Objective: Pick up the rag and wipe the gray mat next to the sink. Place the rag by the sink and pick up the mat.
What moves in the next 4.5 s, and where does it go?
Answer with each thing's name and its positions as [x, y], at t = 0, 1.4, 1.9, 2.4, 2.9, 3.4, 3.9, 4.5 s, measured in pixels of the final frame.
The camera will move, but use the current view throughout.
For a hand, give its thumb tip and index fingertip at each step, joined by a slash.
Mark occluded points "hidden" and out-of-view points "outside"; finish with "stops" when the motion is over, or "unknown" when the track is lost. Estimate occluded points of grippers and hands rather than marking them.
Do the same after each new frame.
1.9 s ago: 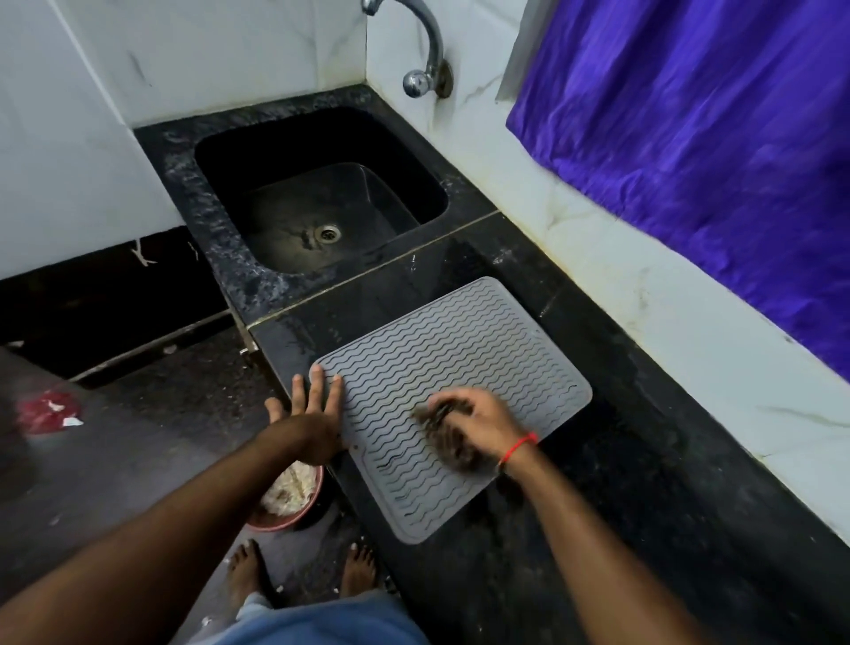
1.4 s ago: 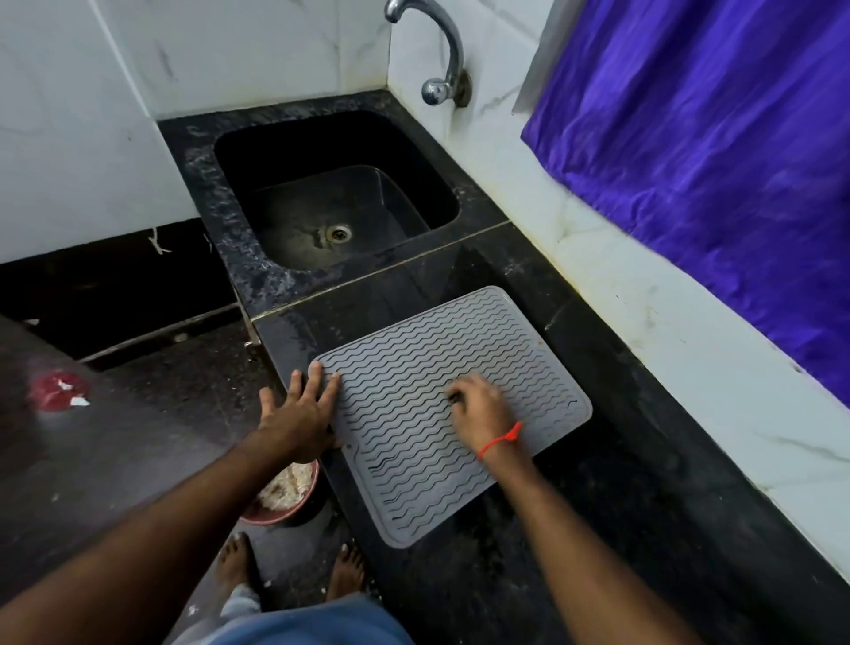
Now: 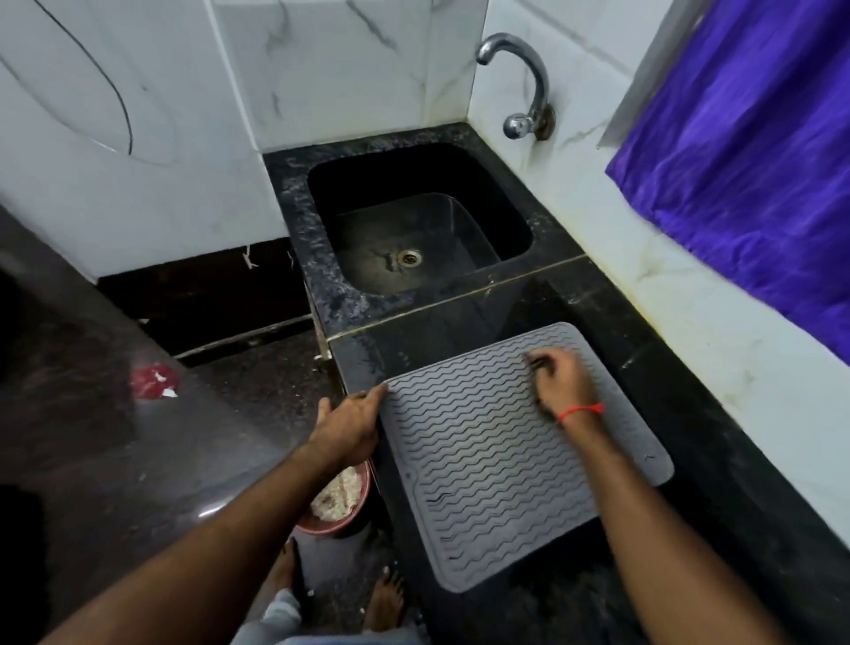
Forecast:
dark checkered rag: [541, 378] hidden [373, 460] [376, 556] outside [380, 638] [473, 524] [529, 286]
left hand: [371, 427]/[383, 381] [380, 383]/[376, 374] [348, 354]/[369, 366] [396, 530]/[401, 532] [389, 549]/[416, 542] outside [506, 517]/[511, 515] [533, 279]/[532, 285]
right hand: [544, 374]/[527, 362] [451, 382]/[446, 376] [379, 451]/[366, 424] [412, 549]/[423, 529] outside outside [491, 525]/[515, 515] [538, 295]/[558, 297]

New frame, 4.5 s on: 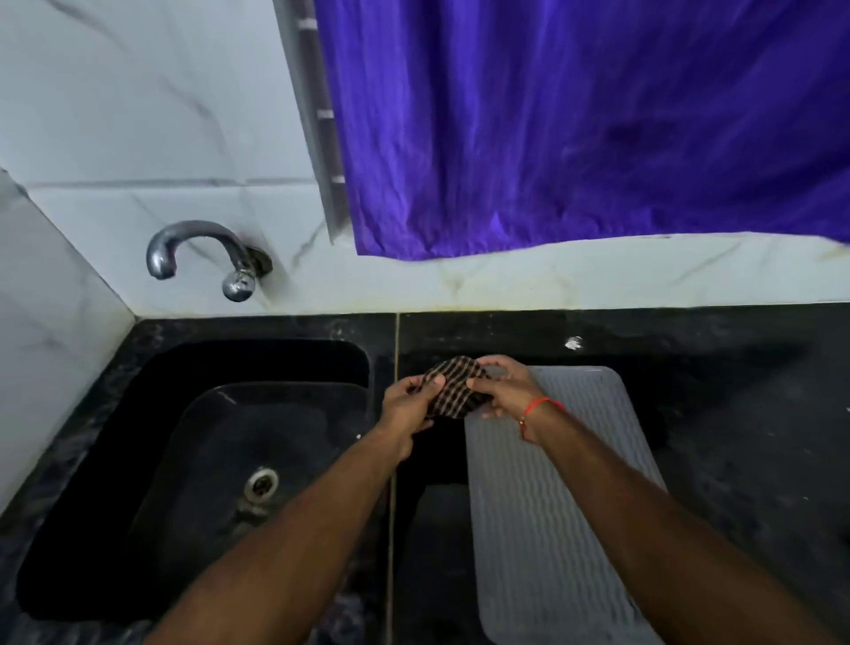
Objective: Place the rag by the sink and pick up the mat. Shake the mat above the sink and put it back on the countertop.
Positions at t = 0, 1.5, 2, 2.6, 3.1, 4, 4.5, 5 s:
gray ribbed drying mat: [555, 495] [555, 495] [555, 495] [568, 471] [585, 370] [520, 252] [484, 420] [484, 451]
dark checkered rag: [454, 387] [385, 328] stops
left hand: [442, 378]/[438, 380] [478, 525]/[469, 524] [505, 629]/[481, 609] [547, 540]/[551, 559] [553, 297]/[563, 308] [432, 188]/[427, 193] [394, 481]/[403, 506] [391, 553]/[392, 576]
right hand: [467, 384]/[473, 368] [654, 521]/[646, 504] [632, 635]/[621, 614] [612, 626]/[607, 582] [678, 359]/[686, 363] [610, 194]/[612, 197] [548, 477]/[533, 469] [563, 572]/[534, 555]

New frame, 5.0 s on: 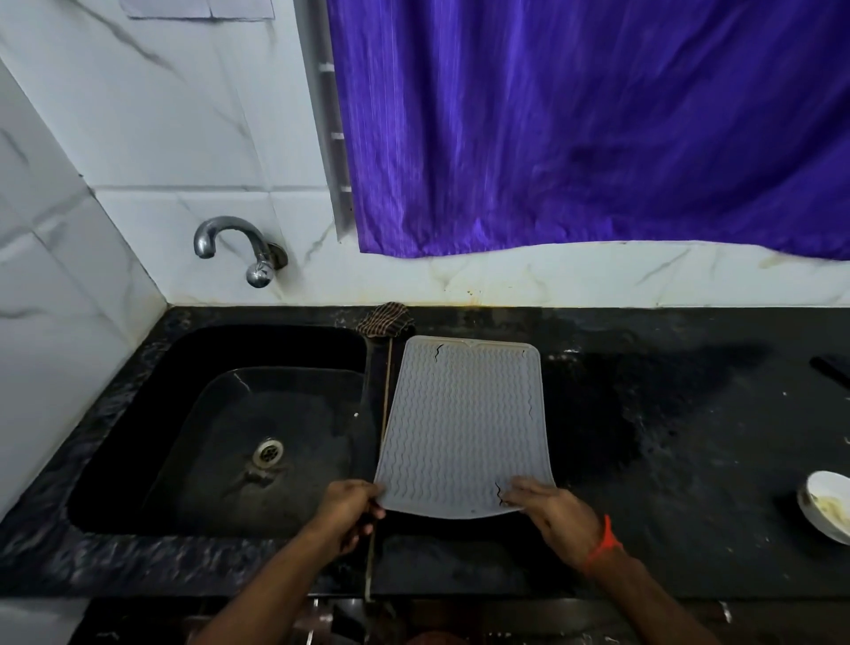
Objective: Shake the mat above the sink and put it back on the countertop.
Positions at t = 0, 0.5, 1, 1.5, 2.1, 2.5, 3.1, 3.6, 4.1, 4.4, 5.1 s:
gray ribbed drying mat: [466, 422] [469, 437] [467, 437] [467, 439] [473, 442] [475, 448] [477, 447] [477, 446] [474, 447] [474, 447] [467, 452]
left hand: [382, 489]/[381, 505] [389, 518]/[389, 541] [387, 521]/[380, 551] [376, 468]/[365, 491] [392, 338]/[395, 344] [407, 343]/[403, 337] [402, 347]/[399, 337] [401, 351]/[400, 337] [399, 350]/[399, 333] [397, 352]/[397, 331] [391, 355]/[388, 342]
right hand: [525, 510]/[501, 496] [542, 552]/[510, 523] [530, 548]/[508, 527] [519, 506]/[514, 475] [386, 497]/[387, 499] [390, 487]/[397, 479] [387, 494]/[399, 485] [387, 508]/[391, 504] [387, 509]/[387, 508] [387, 507]/[386, 505] [381, 516]/[379, 521]

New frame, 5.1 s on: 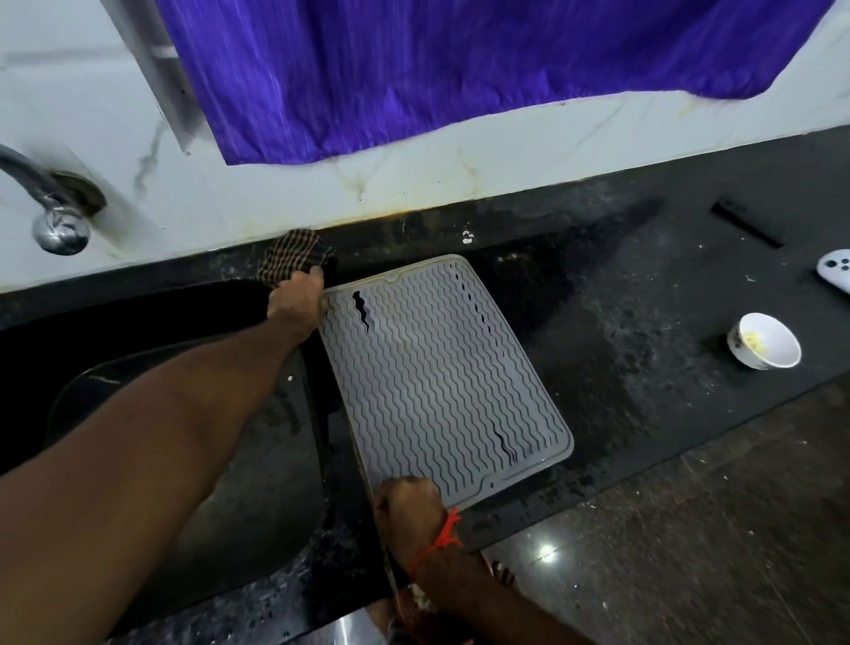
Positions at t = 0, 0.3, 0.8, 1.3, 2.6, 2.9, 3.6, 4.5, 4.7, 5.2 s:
left hand: [321, 300]/[311, 284] [322, 308]/[319, 303] [356, 286]/[363, 287] [426, 253]/[417, 256] [423, 254]/[435, 256] [340, 276]/[343, 279] [326, 275]/[325, 278] [367, 310]/[366, 284] [378, 322]/[370, 293] [481, 400]/[470, 375]
right hand: [381, 500]/[378, 502] [411, 483]/[409, 484] [543, 452]/[548, 437] [561, 440]/[569, 432] [571, 454]/[570, 437] [536, 408]/[532, 399] [528, 434]/[521, 418] [500, 409]/[498, 390] [516, 399]/[505, 388] [558, 413]/[548, 404]

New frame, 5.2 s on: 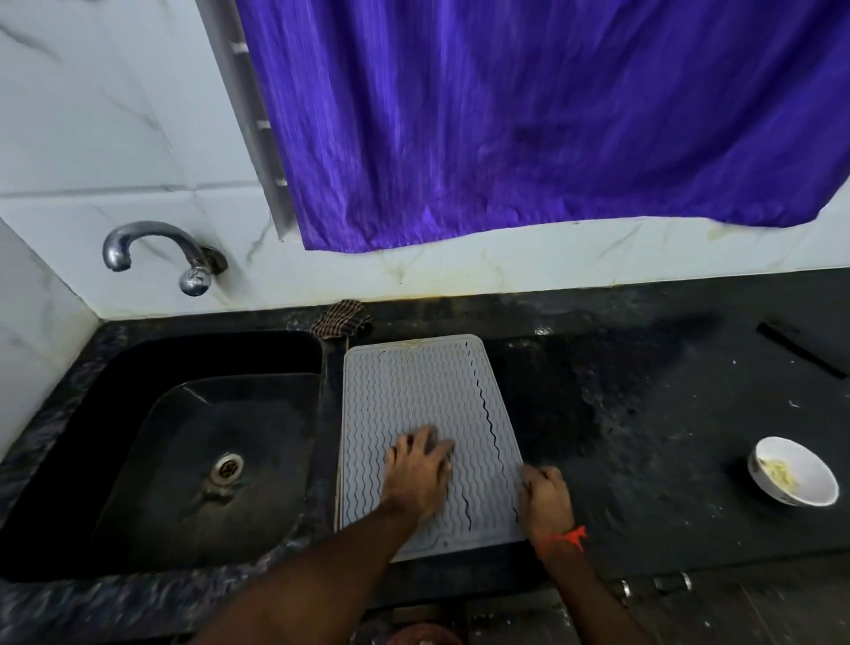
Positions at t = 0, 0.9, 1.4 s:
left hand: [450, 462]/[450, 438] [397, 528]/[377, 503] [361, 557]/[355, 504]
right hand: [529, 495]/[522, 485] [538, 516]/[530, 499] [520, 535]/[520, 506]

